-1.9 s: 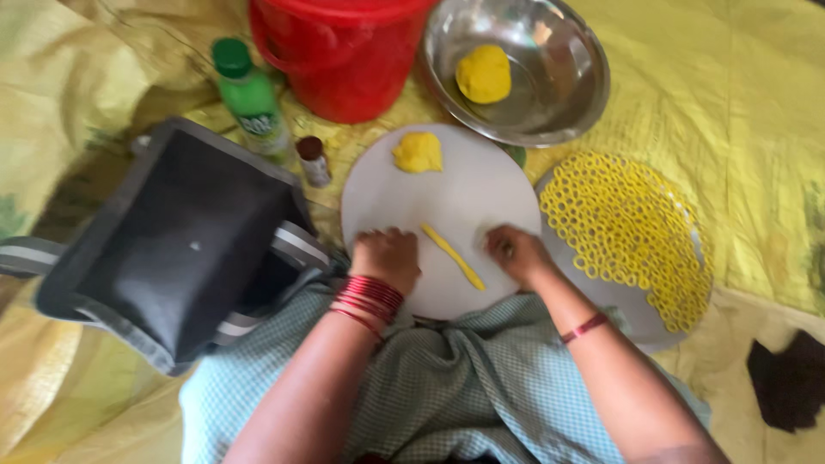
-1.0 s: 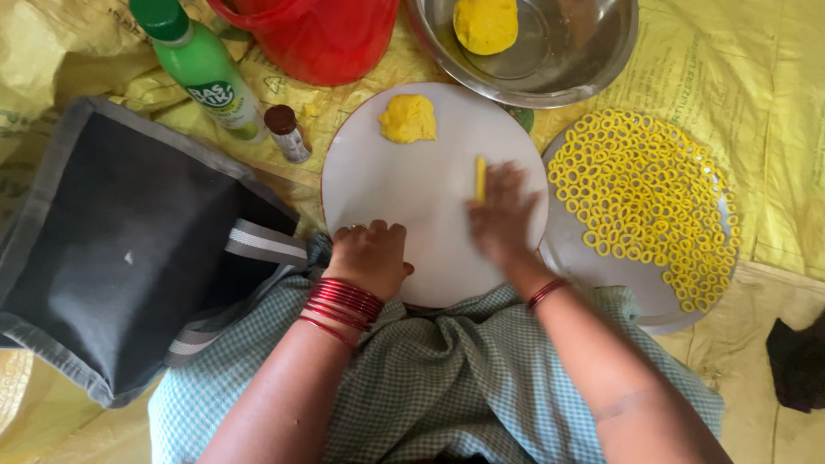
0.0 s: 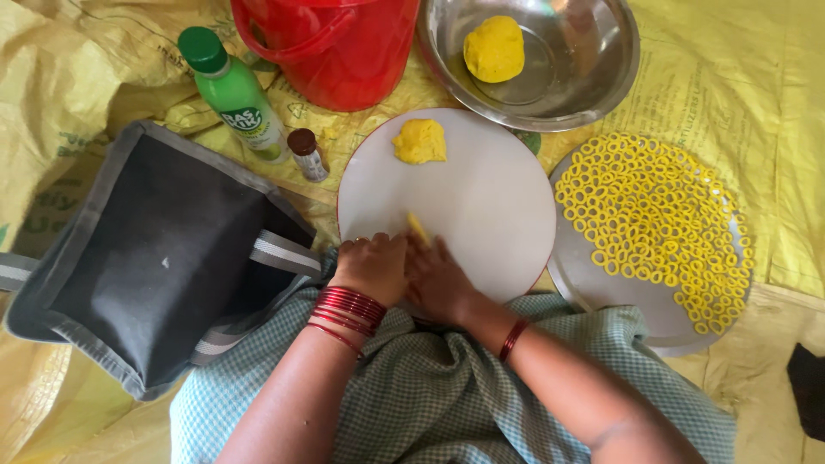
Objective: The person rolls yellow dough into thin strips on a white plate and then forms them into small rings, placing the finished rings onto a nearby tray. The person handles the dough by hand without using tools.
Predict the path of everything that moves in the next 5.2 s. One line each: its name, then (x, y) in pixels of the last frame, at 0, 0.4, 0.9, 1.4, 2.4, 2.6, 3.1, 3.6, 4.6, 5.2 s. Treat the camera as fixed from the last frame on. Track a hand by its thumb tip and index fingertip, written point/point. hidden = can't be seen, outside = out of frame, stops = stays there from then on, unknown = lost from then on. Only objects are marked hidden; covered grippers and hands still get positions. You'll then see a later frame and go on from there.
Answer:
yellow dough strip: (425, 244) (478, 227) (466, 240) (447, 283) (468, 263) (484, 229) (461, 270) (469, 244) (485, 202) (462, 248)
left hand: (406, 269)/(398, 242) (418, 283)/(400, 258) (411, 274)/(392, 249) (408, 259)/(388, 233) (417, 260)/(397, 233) (420, 258)/(397, 234) (417, 252)/(400, 230) (405, 236)/(383, 212) (410, 245)/(385, 222) (404, 241)/(380, 218)
right hand: (403, 291)/(400, 251) (478, 226)/(489, 191) (466, 250)/(468, 235) (387, 261)/(413, 216) (417, 212)/(455, 184) (451, 163)/(490, 141) (397, 243)/(424, 205) (406, 197)/(438, 160) (460, 164)/(497, 140) (432, 276)/(468, 244)

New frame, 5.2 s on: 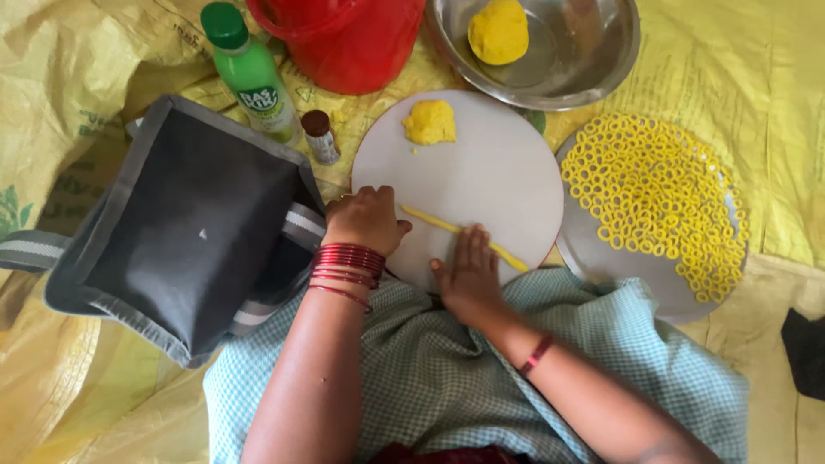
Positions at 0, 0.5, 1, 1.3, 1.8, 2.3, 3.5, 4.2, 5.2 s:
yellow dough strip: (464, 233) (479, 195) (475, 201) (464, 227) (436, 228) (451, 225) (456, 224) (462, 262) (478, 247)
left hand: (409, 226)/(385, 204) (411, 232)/(385, 211) (416, 229)/(391, 210) (415, 227)/(391, 208) (429, 241)/(423, 209) (434, 225)/(429, 220) (398, 161)/(393, 144) (427, 160)/(424, 140) (432, 162)/(431, 140)
right hand: (436, 262)/(469, 229) (466, 185)/(501, 162) (459, 199)/(482, 164) (445, 268)/(463, 233) (451, 233)/(450, 228) (460, 212)/(449, 212) (507, 177)/(512, 163) (441, 271)/(470, 231) (464, 238)/(490, 201)

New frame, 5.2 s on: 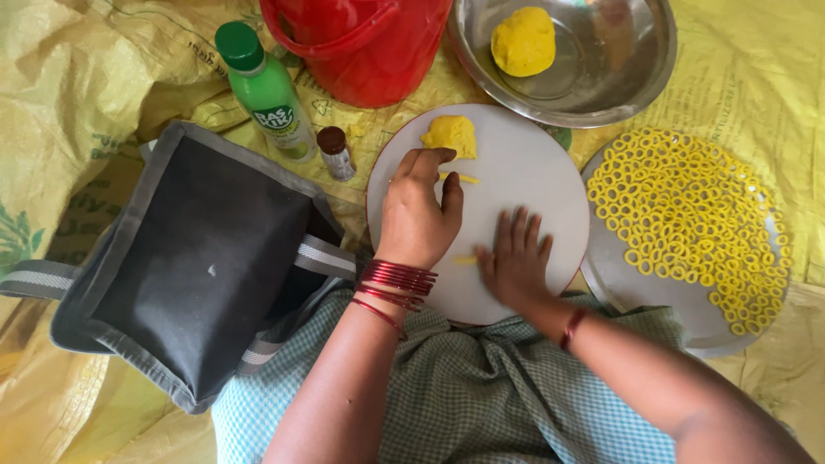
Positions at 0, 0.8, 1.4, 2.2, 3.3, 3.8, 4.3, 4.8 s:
yellow dough strip: (495, 260) (494, 273) (500, 221) (488, 238) (483, 259) (485, 216) (479, 249) (461, 236)
left hand: (450, 178)/(450, 156) (460, 185)/(459, 162) (455, 181)/(448, 151) (452, 176)/(445, 147) (443, 188)/(441, 162) (442, 198)/(439, 169) (444, 196)/(440, 167) (415, 222)/(413, 223)
right hand: (480, 250)/(509, 213) (467, 290)/(485, 246) (472, 180)/(507, 143) (442, 225)/(467, 179) (498, 265)/(523, 230) (498, 169)/(541, 152) (513, 231)/(528, 210) (631, 201)/(581, 196)

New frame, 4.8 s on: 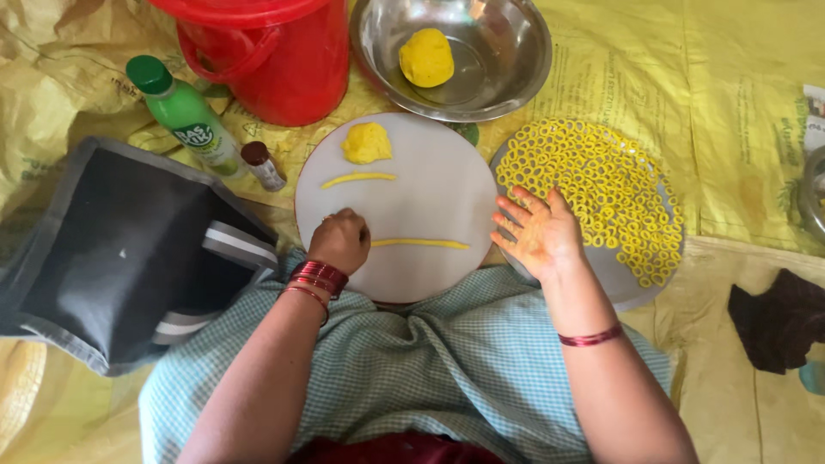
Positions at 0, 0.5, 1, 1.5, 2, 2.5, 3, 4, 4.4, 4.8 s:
yellow dough strip: (410, 241) (406, 237) (416, 218) (430, 220) (492, 219) (418, 209) (418, 209) (429, 240) (435, 245) (433, 248)
short yellow dough strip: hidden hidden hidden hidden (368, 232) (396, 238) (413, 189) (413, 171) stops
left hand: (365, 232)/(364, 234) (404, 228)/(406, 213) (415, 211)/(412, 206) (423, 223)/(426, 217) (341, 195)/(357, 194) (376, 198)/(384, 203) (384, 176)/(369, 171) (348, 207)/(309, 165) (370, 218)/(327, 165) (373, 227)/(332, 176)
right hand: (552, 188)/(511, 191) (500, 184)/(484, 183) (426, 235)/(426, 199) (436, 227)/(433, 215) (507, 183)/(489, 187) (450, 210)/(445, 209) (449, 192)/(443, 182) (436, 242)/(447, 238) (431, 212)/(437, 179) (414, 237)/(427, 201)

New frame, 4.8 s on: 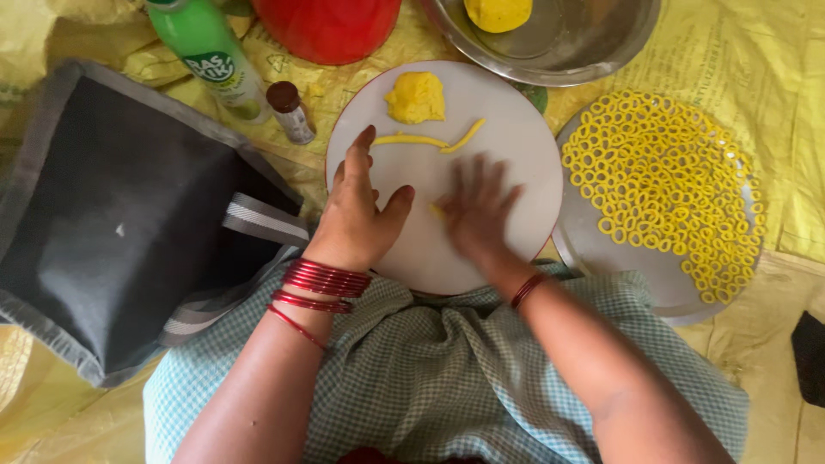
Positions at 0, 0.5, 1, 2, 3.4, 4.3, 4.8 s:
yellow dough strip: (462, 219) hidden hidden hidden hidden hidden (470, 191)
right hand: (441, 203)/(461, 164) (393, 249)/(396, 205) (421, 208)/(436, 165) (391, 227)/(402, 182) (419, 205)/(436, 160) (380, 240)/(388, 194) (463, 181)/(488, 145)

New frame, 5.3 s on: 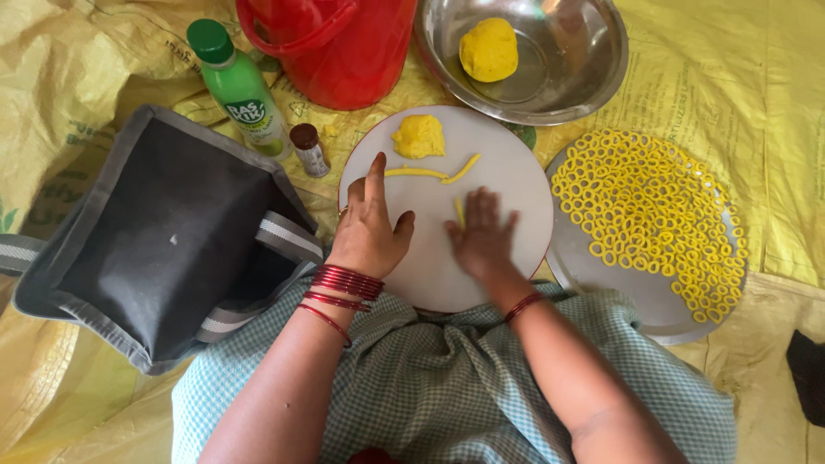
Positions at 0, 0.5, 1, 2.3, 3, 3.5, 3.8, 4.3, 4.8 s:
yellow dough strip: (464, 229) hidden hidden hidden hidden (494, 228) (493, 226) (491, 222) hidden
right hand: (448, 222)/(473, 192) (396, 261)/(408, 216) (404, 252)/(422, 207) (426, 235)/(451, 193) (421, 240)/(436, 199) (479, 204)/(499, 178) (416, 239)/(431, 200) (470, 207)/(498, 179) (421, 230)/(444, 194)

